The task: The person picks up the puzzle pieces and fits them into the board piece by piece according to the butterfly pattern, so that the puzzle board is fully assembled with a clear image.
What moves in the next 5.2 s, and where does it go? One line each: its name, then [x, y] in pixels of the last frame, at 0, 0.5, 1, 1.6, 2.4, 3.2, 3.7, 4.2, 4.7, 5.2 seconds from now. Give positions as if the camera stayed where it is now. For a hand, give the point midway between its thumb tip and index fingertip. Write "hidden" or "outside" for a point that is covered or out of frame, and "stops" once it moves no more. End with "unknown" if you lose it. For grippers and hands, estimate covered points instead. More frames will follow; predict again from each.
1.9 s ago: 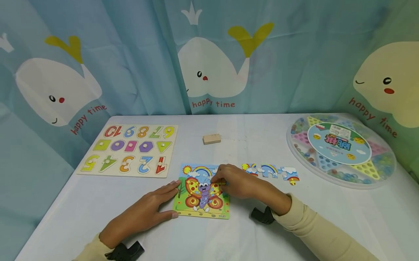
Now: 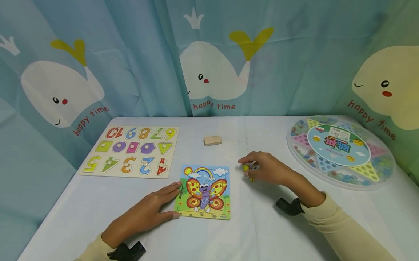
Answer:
sun puzzle piece: [249, 172] [249, 172] [249, 171] [248, 172] [248, 175] [246, 175] [242, 172] [234, 168] [222, 167] [213, 168]
right hand: [251, 169] [257, 169] [255, 170] [255, 170] [255, 172] [253, 171] [249, 166] [241, 163] [230, 162] [219, 164]

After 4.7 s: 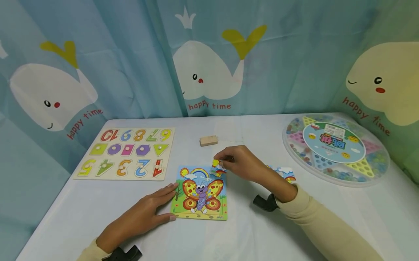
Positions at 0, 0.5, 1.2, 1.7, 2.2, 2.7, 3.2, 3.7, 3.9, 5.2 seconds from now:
sun puzzle piece: [218, 167] [208, 169] [192, 173] [186, 174] stops
right hand: [226, 162] [215, 164] [200, 168] [193, 169] [192, 171] [194, 175] [193, 177] [193, 175] [194, 175] [196, 173]

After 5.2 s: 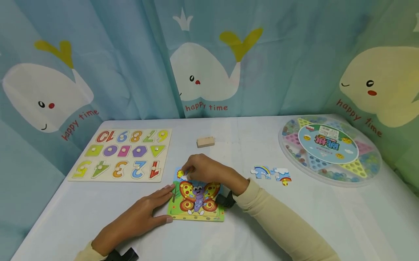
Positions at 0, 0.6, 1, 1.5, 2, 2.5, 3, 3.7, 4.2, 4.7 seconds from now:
right hand: [193, 174] [207, 166] [221, 161] [242, 159] [257, 163] [270, 164] [268, 169] [268, 170] [269, 168] [267, 166]

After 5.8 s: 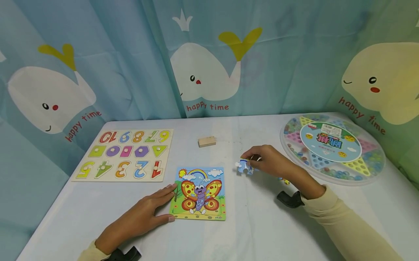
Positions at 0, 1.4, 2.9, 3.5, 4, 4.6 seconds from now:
rainbow puzzle piece: [244, 166] [206, 172] [197, 176] stops
right hand: [254, 162] [216, 166] [205, 174] [205, 173] [219, 165] [242, 160]

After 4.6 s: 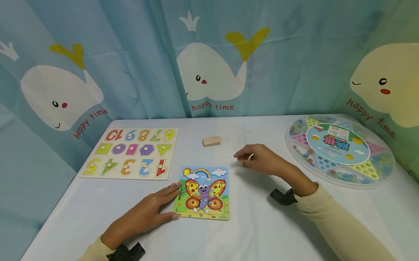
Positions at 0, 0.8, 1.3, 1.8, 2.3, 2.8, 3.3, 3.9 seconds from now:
cloud and wing puzzle piece: [289, 176] [289, 176] [289, 176] [289, 176] [290, 178] [289, 175] [270, 171] [246, 173]
right hand: [247, 161] [275, 166] [289, 169] [292, 175] [296, 175] [296, 169] [278, 164] [253, 166]

